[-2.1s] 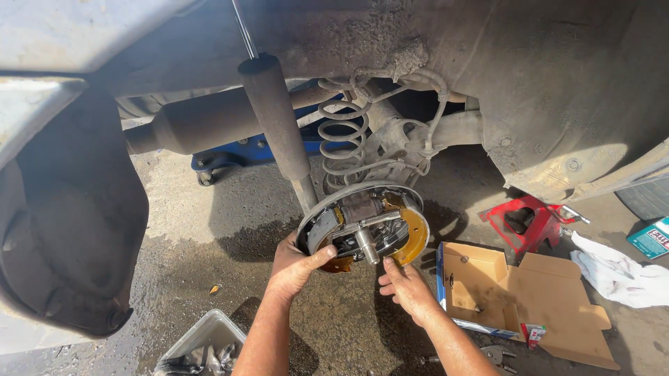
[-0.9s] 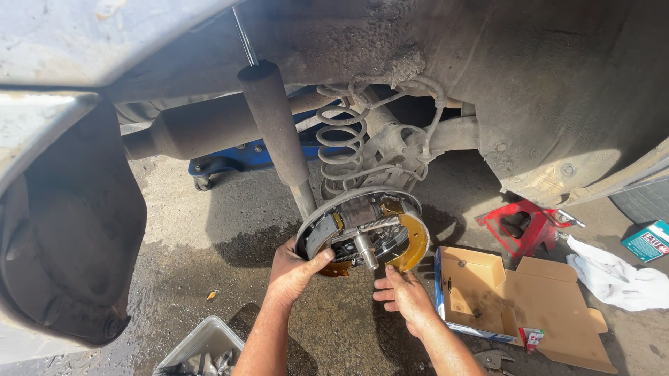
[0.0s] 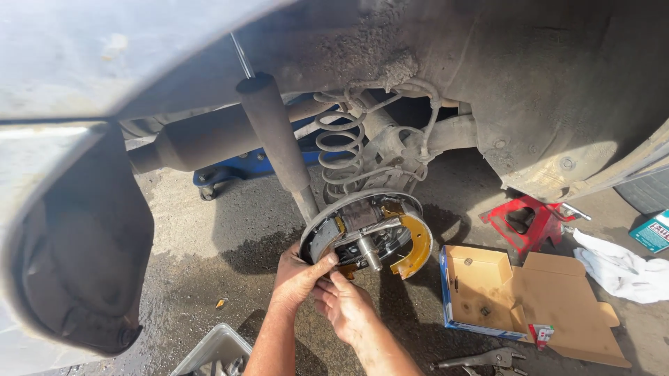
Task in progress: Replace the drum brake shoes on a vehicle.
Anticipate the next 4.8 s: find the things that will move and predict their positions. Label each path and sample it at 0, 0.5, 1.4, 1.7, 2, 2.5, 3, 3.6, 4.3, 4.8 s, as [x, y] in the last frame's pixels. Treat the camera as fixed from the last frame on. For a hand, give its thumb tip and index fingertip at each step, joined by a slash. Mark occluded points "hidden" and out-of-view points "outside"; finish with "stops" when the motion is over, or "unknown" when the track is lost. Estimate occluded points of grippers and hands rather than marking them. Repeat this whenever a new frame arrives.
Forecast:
yellow brake shoe with grey lining: [324, 244] [338, 243] [291, 265] [303, 268] [321, 262] [320, 251] [319, 245] [316, 245] stops
left hand: [338, 258]/[324, 247] [264, 273]/[263, 273] [269, 305]/[286, 306] unknown
right hand: [334, 267]/[320, 273] [339, 262]/[334, 273] [328, 277]/[323, 287] [326, 274]/[319, 289] [332, 274]/[324, 289] [329, 266]/[322, 280] stops

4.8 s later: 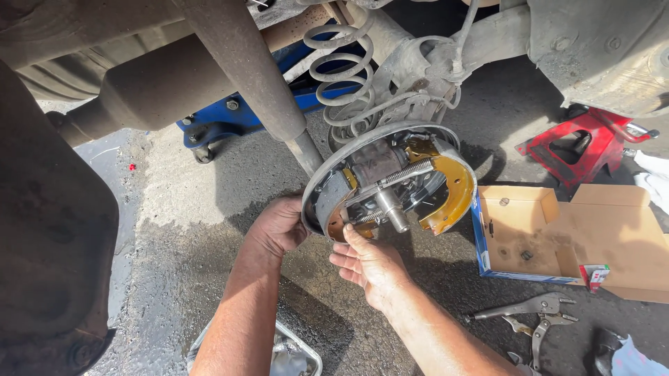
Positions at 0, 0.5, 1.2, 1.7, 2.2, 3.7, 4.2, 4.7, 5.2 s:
yellow brake shoe with grey lining: [330, 206] [332, 205] [344, 204] hidden hidden [357, 221] [353, 223] [360, 228] [357, 215]
yellow brake shoe with grey lining: [460, 181] [460, 181] [460, 181] [460, 181] [478, 209] [435, 169] [440, 167] [439, 171] [431, 177]
left hand: [319, 195]/[328, 199] [315, 192]/[327, 190] [334, 243]/[315, 181] [499, 231]/[556, 126] [489, 206]/[478, 181] [462, 229]/[478, 196] [456, 240]/[486, 190] [466, 229]/[486, 192] [503, 237]/[529, 169]
right hand: [347, 228]/[343, 240] [347, 229]/[345, 241] [354, 230]/[348, 241] [351, 238]/[344, 241] [354, 248]/[354, 249] [361, 254]/[360, 261] [362, 248]/[357, 253] [368, 250]/[360, 254] [380, 244]/[354, 250]

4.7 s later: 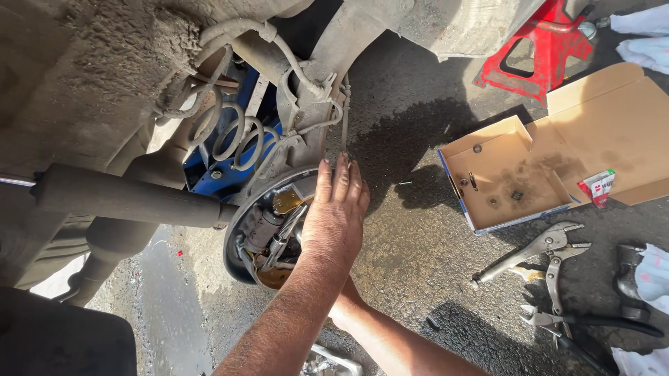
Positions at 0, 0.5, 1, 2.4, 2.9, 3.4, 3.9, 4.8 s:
yellow brake shoe with grey lining: [259, 274] [258, 262] [257, 269] [243, 280] stops
small round spring retainer washer: hidden hidden hidden hidden hidden [429, 185] [534, 371] hidden
pale blue rag with pink spots: [652, 313] [652, 313] [652, 313] [652, 313] [652, 313] [652, 313] [652, 313] [621, 308]
left hand: [357, 225]/[365, 181] [354, 237]/[332, 177] [294, 285]/[222, 282] unknown
right hand: [308, 270]/[307, 275] [321, 257]/[306, 271] [303, 266]/[307, 270] unknown

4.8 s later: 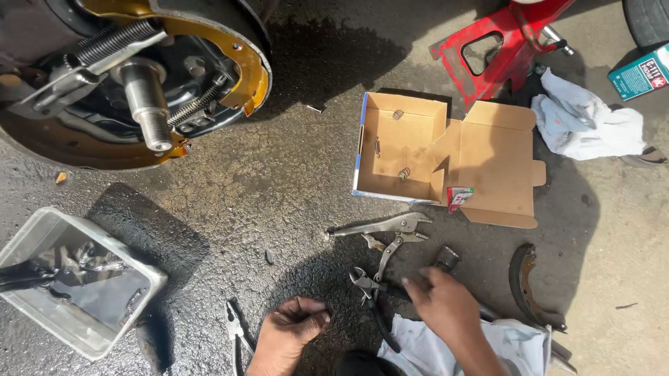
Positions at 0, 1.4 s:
silver locking pliers: [389, 230] [321, 273]
left hand: [322, 320]/[320, 308] [295, 275]/[304, 279]
right hand: [406, 279]/[422, 276] [369, 302]/[363, 262]

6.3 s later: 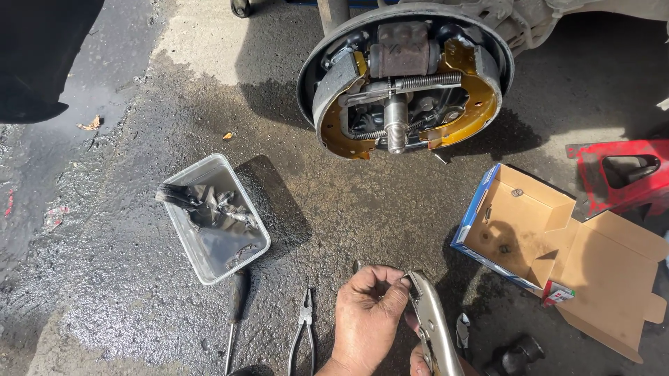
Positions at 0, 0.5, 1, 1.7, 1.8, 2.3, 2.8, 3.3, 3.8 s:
silver locking pliers: hidden [413, 310] [383, 304] [383, 314] [380, 313] [365, 302] [364, 305] [362, 304] [353, 311]
small round spring retainer washer: [405, 278] hidden hidden [339, 191] stops
left hand: [407, 283]/[405, 281] [446, 352]/[440, 308] [416, 319]/[405, 279] [395, 323]/[397, 275] [393, 324]/[402, 279] [375, 309]/[368, 254] [374, 310]/[365, 255] [375, 312]/[366, 261] [377, 312]/[365, 267]

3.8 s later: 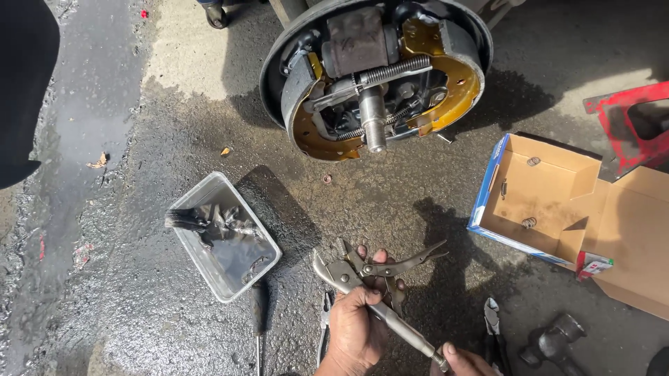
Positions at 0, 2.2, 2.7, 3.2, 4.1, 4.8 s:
silver locking pliers: [366, 292] hidden [428, 303] stops
small round spring retainer washer: [327, 179] [364, 198] [413, 248] [416, 252] [417, 250] [421, 249]
left hand: [378, 291]/[365, 248] [367, 200]/[367, 194] [416, 252]/[413, 248] stops

